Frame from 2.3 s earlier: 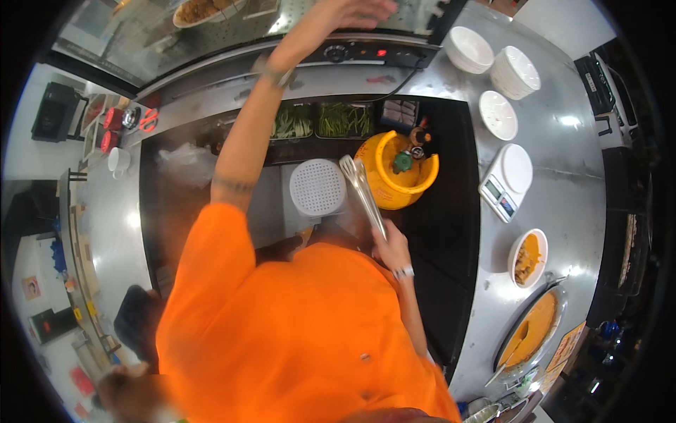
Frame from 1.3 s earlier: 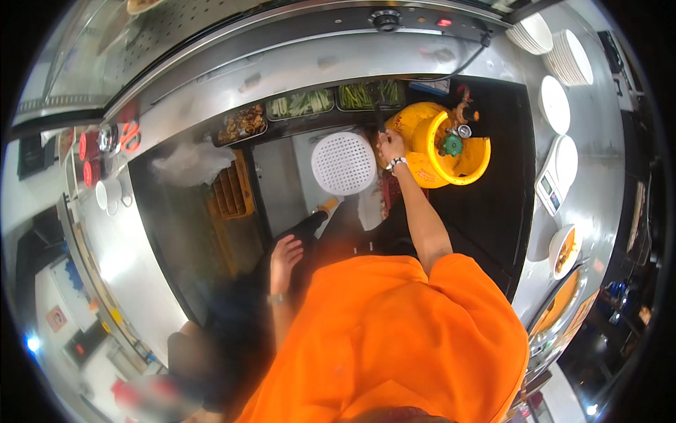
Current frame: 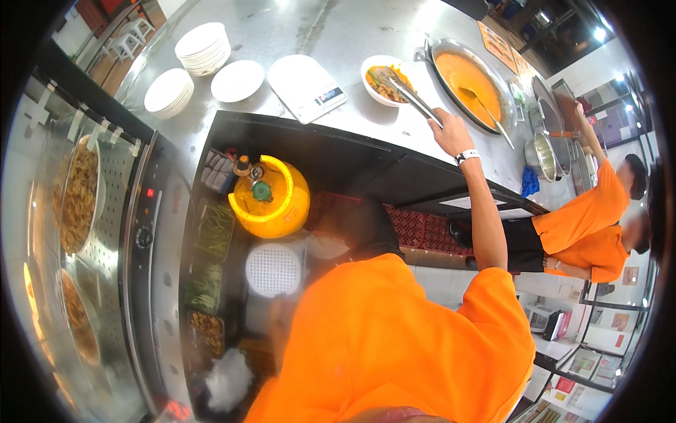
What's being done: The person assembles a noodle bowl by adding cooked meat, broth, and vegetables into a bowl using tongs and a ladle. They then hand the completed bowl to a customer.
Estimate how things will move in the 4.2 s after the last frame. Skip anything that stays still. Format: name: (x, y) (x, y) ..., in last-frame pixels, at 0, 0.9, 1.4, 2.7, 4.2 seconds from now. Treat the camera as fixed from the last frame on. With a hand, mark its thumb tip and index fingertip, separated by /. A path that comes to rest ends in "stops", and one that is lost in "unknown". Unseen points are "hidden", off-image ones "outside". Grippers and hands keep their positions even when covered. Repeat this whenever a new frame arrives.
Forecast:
metal tongs: (410, 96) (245, 239) (228, 230) (357, 88) (406, 73)
white bowl of orange stew: (388, 81) (388, 81) (388, 81) (388, 81) (382, 106)
bunch of green beans: (387, 81) hidden hidden hidden (360, 105)
left hand: (281, 293)/(285, 293) (293, 327)/(296, 321) (328, 335)/(331, 329) (274, 264)/(284, 261) (360, 117)/(344, 107)
right hand: (432, 120)/(435, 113) (263, 242)/(267, 236) (239, 234)/(235, 225) (394, 114)/(395, 105) (414, 91)/(406, 92)

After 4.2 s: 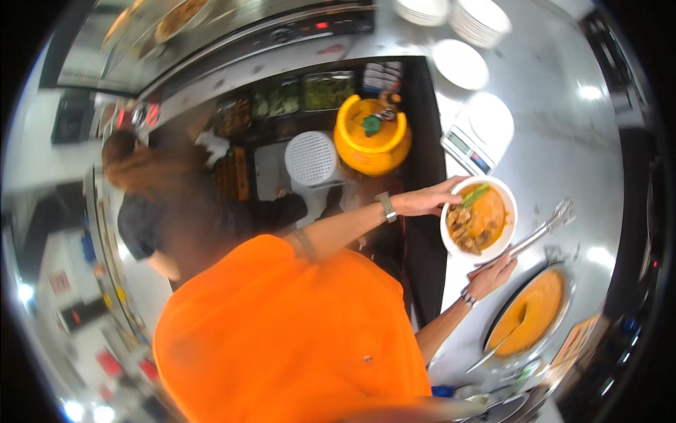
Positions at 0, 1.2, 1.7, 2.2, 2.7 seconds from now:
metal tongs: (525, 241) (324, 105) (322, 98) (321, 99) (284, 134)
white bowl of orange stew: (478, 219) (279, 169) (275, 146) (274, 155) (270, 147)
bunch of green beans: (475, 196) (266, 170) (266, 147) (265, 157) (264, 147)
green bean piece: hidden hidden hidden (307, 90) (259, 119)
left hand: (461, 199)/(470, 180) (255, 184)/(263, 174) (259, 163)/(262, 153) (258, 171)/(261, 162) (259, 163)/(262, 151)
right hand: (507, 253)/(505, 245) (328, 116)/(336, 112) (331, 110)/(335, 110) (328, 110)/(333, 111) (302, 150)/(307, 148)

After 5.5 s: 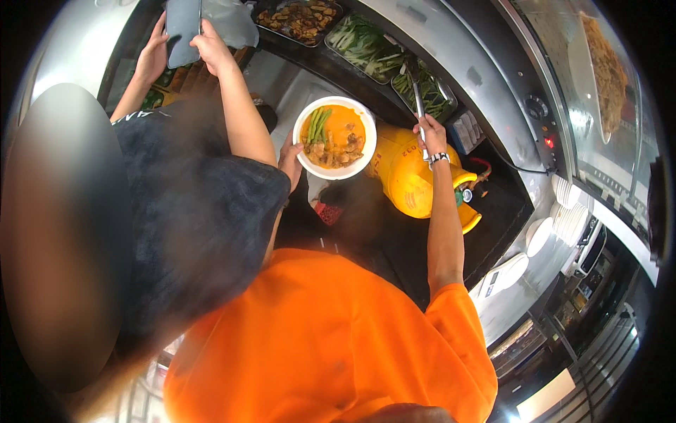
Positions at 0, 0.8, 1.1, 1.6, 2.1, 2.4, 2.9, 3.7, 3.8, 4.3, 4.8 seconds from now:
metal tongs: (420, 112) (419, 124) (421, 173) (373, 167) (413, 113) (399, 83) (401, 91) (396, 147) (380, 164) (410, 107) (411, 85)
white bowl of orange stew: (335, 137) (334, 129) (334, 127) (344, 135) (333, 139) (330, 151) (334, 148) (337, 129) (339, 128) (332, 133) (329, 153)
bunch of green beans: (315, 126) (314, 118) (315, 114) (326, 121) (314, 129) (310, 139) (316, 136) (317, 119) (319, 117) (312, 123) (310, 144)
green bean piece: (322, 123) (320, 115) (321, 111) (333, 119) (320, 126) (316, 137) (321, 135) (323, 117) (325, 115) (318, 122) (315, 143)
bok choy piece: hidden (400, 89) (385, 120) (347, 121) (333, 125) (328, 134) (334, 131) (335, 113) (335, 115) (331, 123) (327, 144)
bok choy piece: hidden hidden hidden hidden hidden hidden (390, 69) (370, 97) (347, 105) (331, 109) (329, 130)
left hand: (300, 145)/(303, 125) (301, 135)/(303, 117) (300, 132)/(303, 113) (310, 140)/(315, 119) (301, 143)/(305, 127) (296, 161)/(303, 146) (301, 158)/(306, 145) (300, 142)/(304, 131) (304, 140)/(308, 129) (301, 144)/(301, 134) (297, 164)/(296, 151)
right hand: (421, 117)/(415, 115) (423, 166)/(417, 155) (437, 220)/(430, 206) (399, 205)/(400, 192) (420, 141)/(424, 135) (400, 93)/(404, 96) (408, 109)/(411, 106) (417, 198)/(417, 188) (400, 208)/(402, 196) (417, 131)/(424, 124) (418, 109)/(420, 103)

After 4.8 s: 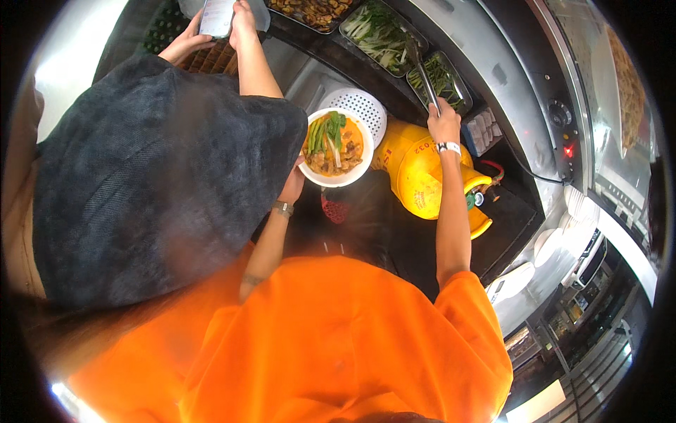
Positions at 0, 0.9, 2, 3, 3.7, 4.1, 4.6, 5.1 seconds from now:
metal tongs: (426, 80) (436, 107) (395, 138) (350, 30) (360, 23) (388, 75) (380, 130) (406, 102)
white bowl of orange stew: (335, 147) (336, 122) (355, 104) (341, 189) (332, 169) (325, 125) (322, 106) (327, 107)
bunch of green beans: (315, 136) (315, 112) (336, 92) hidden hidden (304, 119) (299, 100) (304, 102)
green bean piece: (320, 135) (321, 111) hidden hidden hidden hidden hidden hidden
bok choy piece: (333, 137) (335, 112) (353, 95) hidden hidden (322, 116) (320, 97) (326, 98)
bok choy piece: (336, 123) (337, 98) (358, 82) hidden hidden (323, 104) (319, 84) (323, 85)
bok choy piece: hidden (418, 57) (369, 83) (352, 170) (341, 148) (332, 101) (329, 79) (333, 80)
fried eggplant pieces: hidden hidden hidden (330, 11) outside (338, 42) (340, 100) (347, 99)
left hand: (300, 157)/(300, 144) (301, 133)/(303, 118) (320, 109)/(323, 91) (232, 110)/(230, 90) (269, 128)/(269, 106) (295, 143)/(292, 118) (290, 128)/(289, 106) (296, 126)/(297, 109)
right hand: (432, 106)/(434, 100) (442, 135)/(431, 127) (418, 180)/(420, 167) (364, 48)/(376, 39) (370, 40)/(371, 39) (419, 120)/(416, 109) (407, 167)/(413, 148) (424, 143)/(429, 128)

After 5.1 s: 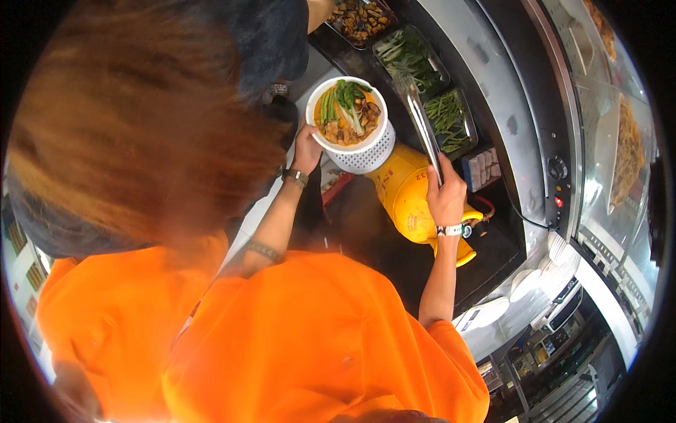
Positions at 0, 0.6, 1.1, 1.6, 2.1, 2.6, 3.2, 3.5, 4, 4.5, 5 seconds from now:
metal tongs: (423, 127) (365, 37) (376, 52) hidden hidden hidden hidden hidden hidden hidden hidden
white bowl of orange stew: (346, 115) (346, 171) (344, 193) (322, 270) (270, 312) (270, 334) (299, 358) (300, 356) (295, 351) (300, 341) (299, 337)
bunch of green beans: (326, 106) hidden hidden hidden (262, 318) (275, 344) (313, 365) (313, 363) (306, 357) (312, 348) (315, 342)
bok choy piece: (348, 107) hidden hidden hidden (263, 311) (264, 336) (297, 361) (297, 360) (292, 354) (297, 346) (299, 343)
bok choy piece: (348, 94) hidden hidden hidden (249, 307) (256, 338) (294, 365) (294, 364) (288, 359) (293, 351) (299, 348)
bok choy piece: (358, 91) (355, 150) (353, 169) (315, 250) (246, 304) (249, 335) (287, 365) (287, 364) (281, 359) (287, 352) (293, 350)
fried eggplant pieces: (368, 112) (367, 169) (366, 193) (343, 269) (266, 313) (255, 339) (282, 369) (281, 367) (282, 359) (285, 351) (285, 349)
left hand: (315, 127)/(318, 110) (316, 177)/(320, 158) (312, 206)/(313, 177) (298, 298)/(291, 267) (275, 333)/(259, 310) (294, 351)/(282, 342) (325, 368)/(321, 360) (327, 366)/(323, 356) (322, 359)/(312, 353) (328, 345)/(319, 344) (320, 337)/(322, 337)
right hand: (431, 167)/(438, 154) (379, 58)/(395, 50) (415, 101)/(426, 88) (398, 188)/(397, 175) (378, 161)/(376, 156) (314, 170)/(314, 168) (215, 296)/(219, 291) (208, 338)/(212, 333) (254, 309)/(255, 303) (245, 294)/(248, 289) (244, 317)/(248, 312)

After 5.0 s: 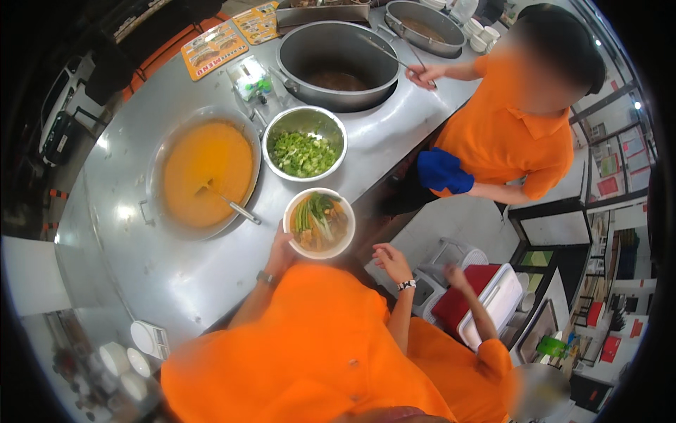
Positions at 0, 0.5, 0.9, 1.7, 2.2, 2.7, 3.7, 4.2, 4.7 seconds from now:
white bowl of orange stew: (319, 223) (339, 223) (338, 226) (342, 233) (341, 243) (340, 245) (336, 248) stops
bunch of green beans: (301, 214) (324, 218) (324, 221) hidden hidden hidden hidden hidden hidden
bok choy piece: (320, 214) (338, 215) (339, 218) hidden hidden hidden hidden hidden hidden
bok choy piece: (321, 204) (336, 208) hidden hidden hidden hidden hidden hidden hidden
bok choy piece: (330, 202) (343, 206) hidden hidden hidden hidden hidden hidden hidden
fried eggplant pieces: (337, 223) (354, 220) (354, 221) (357, 226) (355, 236) (353, 237) (350, 241) stops
left hand: (294, 235)/(293, 212) (317, 237)/(317, 218) (317, 238)/(316, 220) (321, 247)/(319, 229) (316, 253)/(320, 237) (311, 252)/(317, 237) (311, 258)/(314, 245) stops
right hand: (379, 250)/(375, 248) (379, 244)/(377, 238) (363, 243)/(364, 229) (364, 247)/(367, 235) (361, 255)/(365, 244) (362, 260)/(366, 250) (356, 261)/(360, 252) stops

